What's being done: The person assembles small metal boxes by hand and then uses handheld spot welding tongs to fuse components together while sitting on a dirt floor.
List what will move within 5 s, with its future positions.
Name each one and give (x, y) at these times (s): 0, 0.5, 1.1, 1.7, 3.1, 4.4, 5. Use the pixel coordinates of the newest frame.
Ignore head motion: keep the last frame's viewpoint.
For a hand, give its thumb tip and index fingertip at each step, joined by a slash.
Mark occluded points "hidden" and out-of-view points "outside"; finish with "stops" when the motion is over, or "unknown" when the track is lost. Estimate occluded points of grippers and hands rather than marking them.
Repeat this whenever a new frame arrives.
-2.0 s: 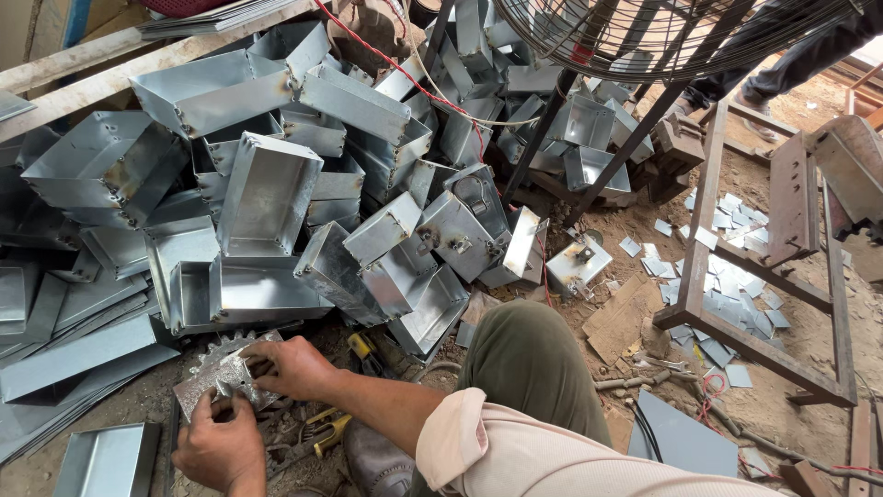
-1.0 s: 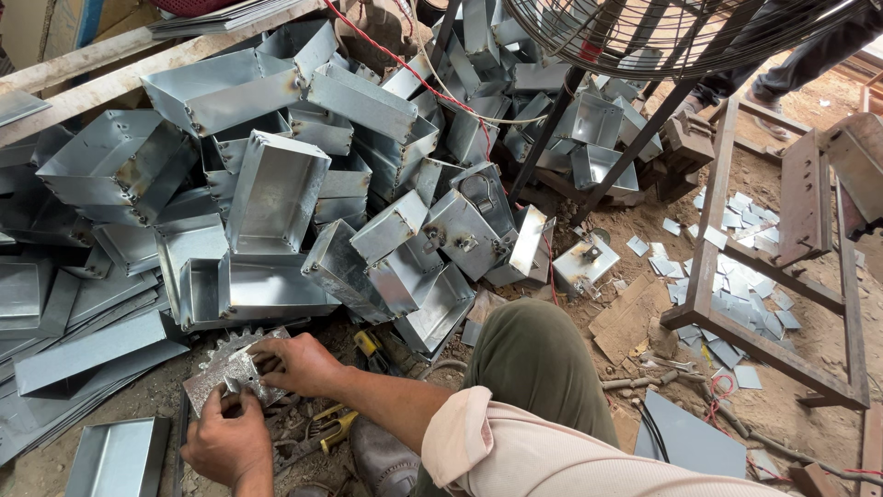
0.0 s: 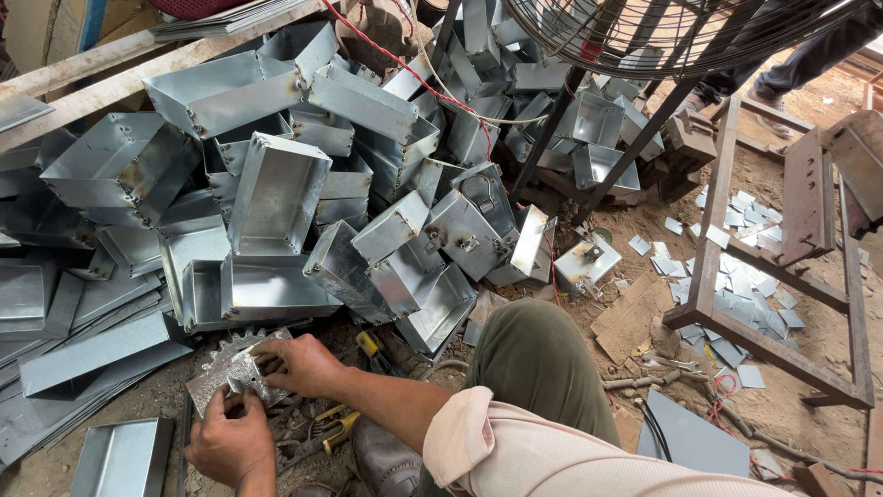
small metal plate with a hole: (244, 366) (242, 360) (246, 351) stops
left hand: (249, 396)/(231, 398) (240, 383)/(232, 388) (249, 367)/(233, 366) (251, 367)/(237, 364) (254, 364)/(239, 364) (253, 364)/(243, 369) (251, 365)/(241, 371)
right hand: (269, 385)/(256, 352) (269, 369)/(253, 338) (269, 358)/(250, 330) stops

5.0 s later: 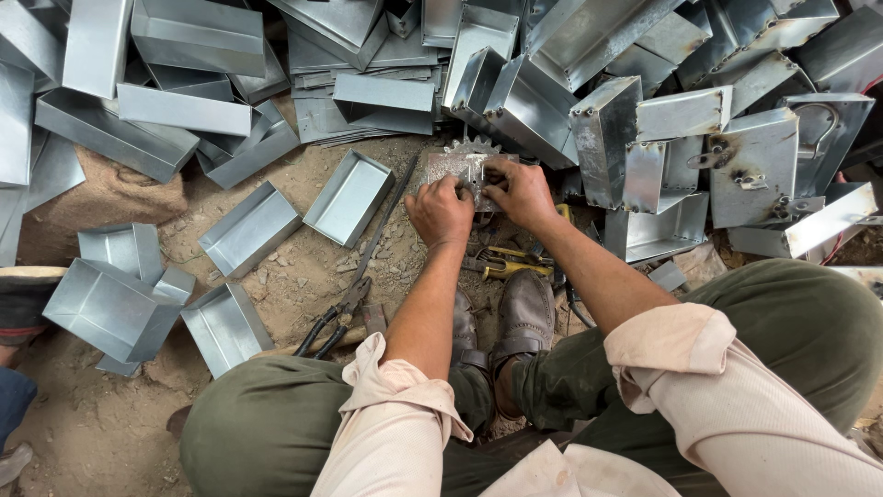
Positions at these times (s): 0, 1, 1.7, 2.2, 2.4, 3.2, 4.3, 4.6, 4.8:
small metal plate with a hole: (473, 170) (473, 172) (478, 170) (477, 169) (476, 169) (476, 171) (496, 161) stops
left hand: (466, 189)/(458, 188) (462, 189)/(456, 187) (468, 190)/(464, 190) (471, 192)/(464, 189) (471, 193)/(465, 190) (470, 194)/(465, 191) (462, 182)/(450, 190) (492, 169)/(490, 168) (495, 167)/(492, 159)
right hand: (487, 191)/(483, 163) (486, 192)/(486, 161) (486, 187)/(488, 161) (488, 188)/(487, 163) (486, 189)/(488, 164) (487, 190)/(487, 164) (494, 177)/(497, 160) (505, 170)/(504, 165) (512, 162)/(507, 155)

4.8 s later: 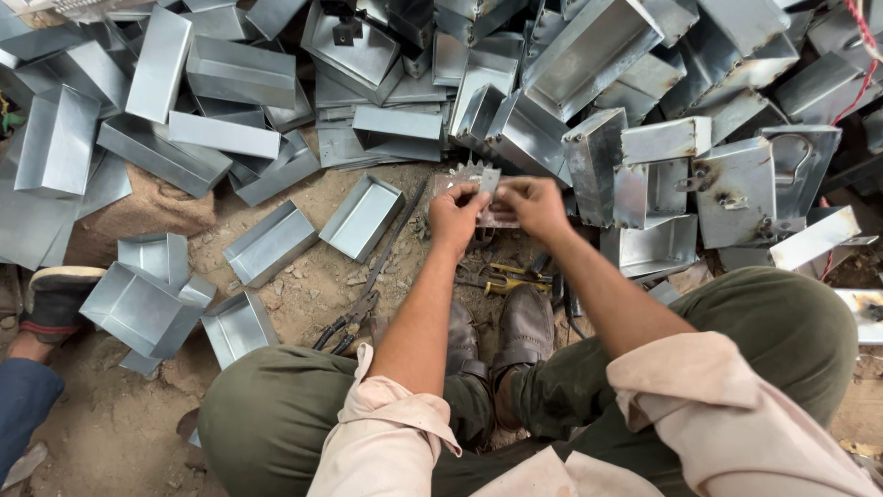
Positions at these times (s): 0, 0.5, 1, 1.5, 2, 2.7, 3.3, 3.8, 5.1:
small metal plate with a hole: (487, 185) (425, 165) (408, 188) (391, 194) (393, 200) (400, 182) (432, 186) (431, 184) (440, 191)
black-handled pliers: (349, 323) (349, 323) (349, 323) (349, 323) (332, 339) (498, 221) (480, 229) stops
left hand: (486, 195)/(484, 187) (412, 173)/(409, 170) (388, 193)/(370, 191) (376, 206)/(358, 195) (384, 204)/(379, 199) (395, 188)/(393, 186) (433, 191)/(429, 190) (428, 190)/(426, 188) (434, 196)/(433, 195)
right hand: (502, 190)/(497, 183) (537, 198)/(540, 198) (510, 284)/(498, 265) (337, 356)/(324, 324) (312, 372)/(322, 332) (509, 260)/(483, 237) (490, 272)/(482, 239) (488, 269)/(483, 216) (494, 274)/(483, 210)

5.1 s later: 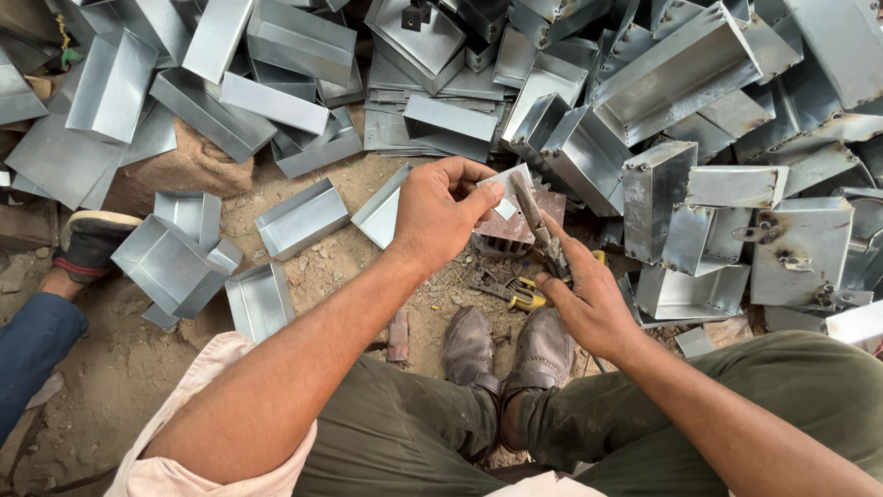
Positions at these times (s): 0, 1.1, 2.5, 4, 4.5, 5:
small metal plate with a hole: (506, 184) (503, 183) (508, 177) (504, 189) (491, 197) (492, 202)
left hand: (499, 187)/(498, 186) (497, 189)/(497, 186) (501, 182)/(504, 190) (500, 196)/(493, 201) (520, 222)/(498, 215) (520, 219)/(485, 208)
right hand: (541, 279)/(545, 212) (539, 277)/(546, 216) (534, 272)/(540, 214) (531, 250)/(538, 245) (520, 264)/(530, 250) (521, 263)/(532, 251)

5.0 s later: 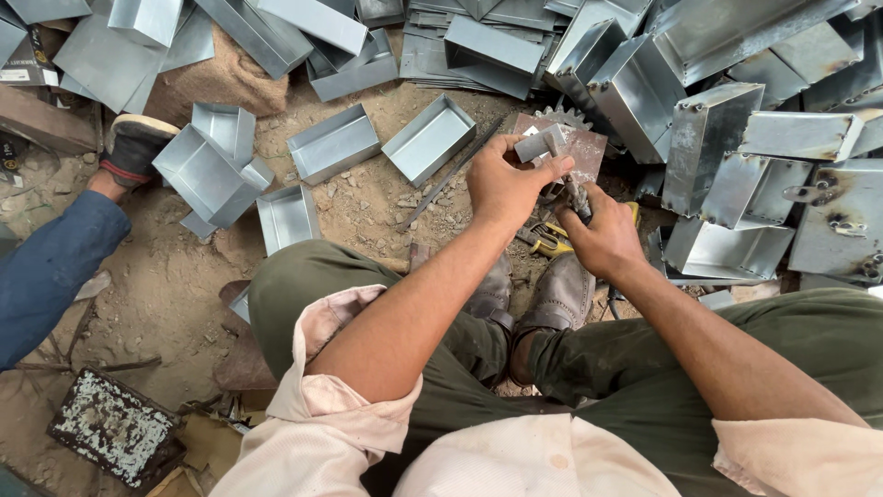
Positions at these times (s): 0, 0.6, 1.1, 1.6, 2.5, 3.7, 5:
small metal plate with a hole: (539, 144) (538, 148) (536, 146) (534, 138) (549, 148) (545, 113) (546, 166)
black-handled pliers: (574, 188) (571, 188) (570, 186) (570, 177) (595, 175) (631, 173) (701, 153)
left hand: (568, 162)/(531, 150) (564, 164)/(528, 149) (564, 159)/(528, 150) (562, 149)/(527, 146) (556, 156)/(550, 151) (541, 127)/(547, 120) (550, 166)/(547, 168)
right hand: (561, 210)/(573, 200) (567, 212)/(576, 206) (571, 207)/(585, 202) (572, 202)/(592, 181) (595, 201)/(617, 185) (613, 183)/(620, 178) (694, 141)/(684, 144)

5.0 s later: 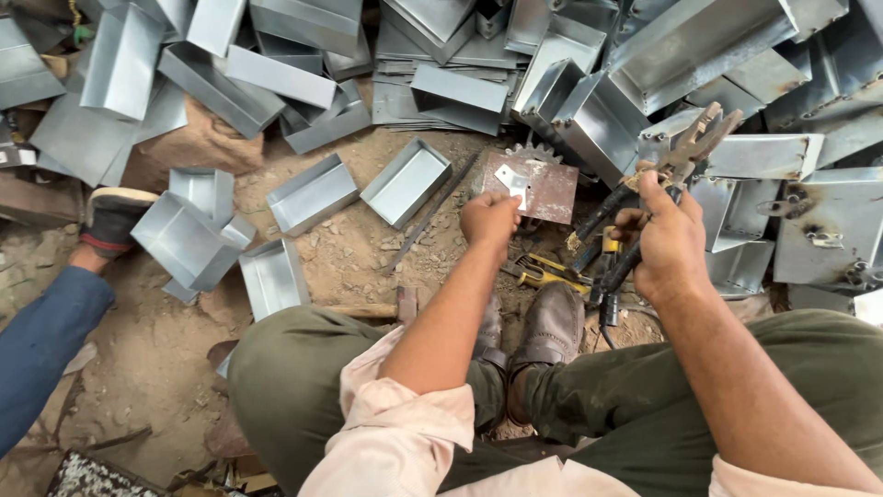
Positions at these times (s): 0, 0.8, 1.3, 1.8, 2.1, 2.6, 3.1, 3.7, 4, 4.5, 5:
small metal plate with a hole: (519, 195) (539, 198) stops
small metal plate with a hole: (506, 177) (510, 164) (506, 163) (496, 160) (497, 160) (583, 121) (581, 132) (570, 130) (568, 129) (573, 139) (557, 143)
black-handled pliers: (660, 186) (660, 178) (657, 180) (656, 184) (651, 196) (602, 199) (599, 197) (597, 200) (595, 200) (591, 215) (586, 209)
left hand: (520, 199)/(517, 200) (518, 180)/(486, 165) (517, 177)/(487, 156) (501, 177)/(489, 166) (494, 168)/(489, 164) (563, 122)/(561, 116) (565, 136)/(563, 126) (560, 135)/(557, 125) (562, 127)/(568, 129) (488, 90)/(531, 107) (542, 123)/(555, 137)
right hand: (651, 175)/(643, 177) (650, 175)/(642, 167) (648, 177)/(640, 172) (646, 179)/(639, 173) (637, 187)/(631, 181) (581, 209)/(585, 193) (572, 211)/(587, 192) (569, 213)/(580, 199) (568, 214)/(579, 206) (571, 207)/(562, 222) (555, 227)/(566, 213)

